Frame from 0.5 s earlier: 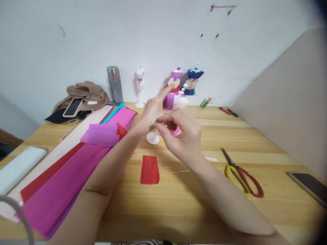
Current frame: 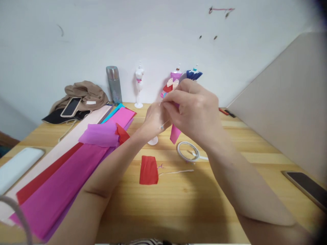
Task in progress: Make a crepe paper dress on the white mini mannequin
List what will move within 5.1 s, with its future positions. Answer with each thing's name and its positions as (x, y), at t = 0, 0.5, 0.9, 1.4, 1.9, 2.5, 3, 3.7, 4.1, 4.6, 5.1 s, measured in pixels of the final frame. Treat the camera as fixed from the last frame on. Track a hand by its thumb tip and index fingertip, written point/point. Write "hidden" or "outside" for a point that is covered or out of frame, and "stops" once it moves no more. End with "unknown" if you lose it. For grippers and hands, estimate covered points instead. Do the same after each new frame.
white mini mannequin with purple bodice: (159, 129) (171, 108) stops
pink crepe paper piece: (175, 133) (169, 126) (172, 126) (174, 126) (173, 126) (172, 126) (173, 134) (166, 132) (158, 125) (162, 129) (161, 128)
thin strip of double-sided tape: (163, 125) (205, 107) (187, 110) (179, 110) (177, 111) (179, 114) (182, 121) (177, 114) (168, 114) stops
left hand: (173, 115)/(170, 116) (175, 112)/(176, 88) (177, 112)/(171, 90) (176, 111)/(172, 91) (175, 106)/(173, 93) (167, 108)/(167, 91) (171, 128)/(168, 124) (167, 124)/(162, 127) (158, 117)/(154, 117) (166, 121)/(166, 122) (164, 121)/(163, 121)
right hand: (168, 99)/(166, 108) (209, 102)/(208, 112) (190, 108)/(192, 111) (175, 112)/(182, 112) (174, 115)/(180, 113) (174, 116)/(183, 116) (172, 122)/(186, 121) (175, 116)/(182, 117) (174, 116)/(175, 117) (173, 115)/(171, 115) (171, 116)/(168, 117)

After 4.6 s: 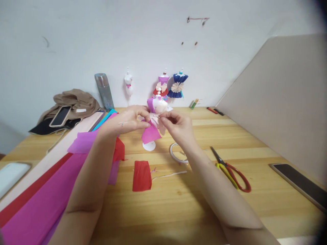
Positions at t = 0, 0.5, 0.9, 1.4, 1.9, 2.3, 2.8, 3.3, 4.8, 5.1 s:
pink crepe paper piece: (151, 133) (150, 133) (155, 130) (155, 131) (157, 128) (158, 127) (157, 129) (157, 129) (163, 128) (167, 132)
left hand: (153, 125)/(153, 126) (151, 125)/(151, 126) (156, 122)/(153, 123) (155, 123)/(153, 124) (158, 119)/(154, 122) (158, 119)/(155, 121) (158, 121)/(155, 122) (158, 121)/(156, 122) (157, 121)/(157, 123) (155, 121)/(156, 123)
right hand: (161, 118)/(159, 119) (159, 120)/(156, 121) (160, 120)/(156, 120) (161, 120)/(156, 118) (161, 119)/(157, 118) (165, 117)/(161, 116) (159, 120)/(158, 123) (160, 119)/(159, 122) (160, 125)/(156, 130) (159, 128)/(158, 133)

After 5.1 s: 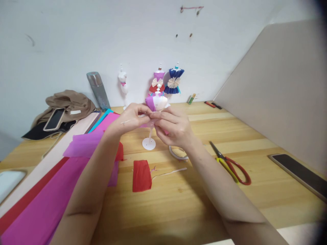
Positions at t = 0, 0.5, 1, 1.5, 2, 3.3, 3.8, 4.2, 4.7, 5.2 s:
right hand: (156, 127)/(155, 132) (162, 123)/(158, 128) (160, 123)/(157, 127) (162, 116)/(163, 121) (161, 114)/(162, 119) unknown

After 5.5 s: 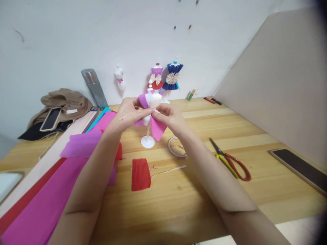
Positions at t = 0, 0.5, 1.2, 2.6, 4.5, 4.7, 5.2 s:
red crepe paper piece: (141, 175) (141, 175) (141, 175) (141, 175) (155, 157) (156, 159) (162, 160)
left hand: (157, 111)/(154, 106) (156, 111)/(153, 107) (151, 113)/(152, 107) (147, 112)/(146, 109) (155, 159)/(156, 148) (157, 160)/(157, 154) (161, 160)/(157, 157)
right hand: (150, 112)/(149, 113) (147, 114)/(147, 112) (147, 114)/(147, 112) (155, 106)/(156, 115) (157, 162)/(158, 163) (165, 149)/(164, 157) (166, 157)/(170, 158)

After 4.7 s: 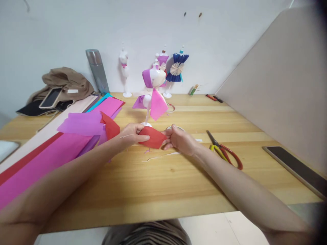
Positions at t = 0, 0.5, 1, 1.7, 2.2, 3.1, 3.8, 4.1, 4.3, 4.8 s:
red crepe paper piece: (152, 137) (158, 138) (159, 140) (160, 137) (157, 139) (158, 139) (157, 142) (157, 142) (156, 140) (153, 142)
left hand: (153, 140)/(154, 136) (157, 138)/(153, 138) (154, 137)/(150, 140) (152, 134)/(148, 135) (150, 134)/(146, 134) (151, 135)/(149, 135) (145, 133)/(147, 135) (151, 136)/(149, 130) (150, 135)/(148, 128) (148, 133)/(148, 131)
right hand: (162, 130)/(160, 139) (162, 136)/(166, 140) (161, 139)/(166, 141) (165, 135)/(167, 139) (163, 135)/(165, 137) (168, 132)/(168, 137) (168, 137)/(166, 138) (163, 137)/(164, 135) (162, 137)/(163, 132) (161, 150)/(151, 132)

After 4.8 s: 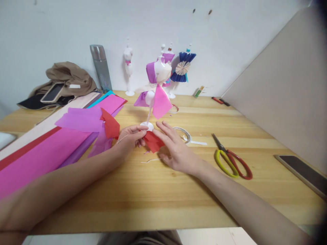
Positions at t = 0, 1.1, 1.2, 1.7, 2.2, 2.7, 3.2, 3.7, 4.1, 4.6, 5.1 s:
red crepe paper piece: (154, 142) (162, 139) (162, 139) (162, 143) (162, 143) (162, 142) (162, 141) (156, 108) (153, 104) (166, 116) (180, 149)
left hand: (149, 132)/(148, 131) (155, 137)/(150, 141) (154, 136)/(149, 139) (154, 135)/(148, 140) (153, 135)/(147, 141) (152, 131)/(146, 140) (154, 133)/(148, 139) (155, 86)/(148, 90) (155, 84)/(151, 89) (167, 93)/(155, 102) (187, 140)/(171, 151)
right hand: (161, 151)/(152, 131) (162, 140)/(162, 139) (162, 141)/(161, 139) (161, 142)/(159, 140) (166, 135)/(164, 142) (162, 141)/(162, 140) (162, 140)/(162, 139) (155, 114)/(161, 120) (153, 112)/(161, 119) (171, 119)/(174, 126) (189, 148)/(194, 151)

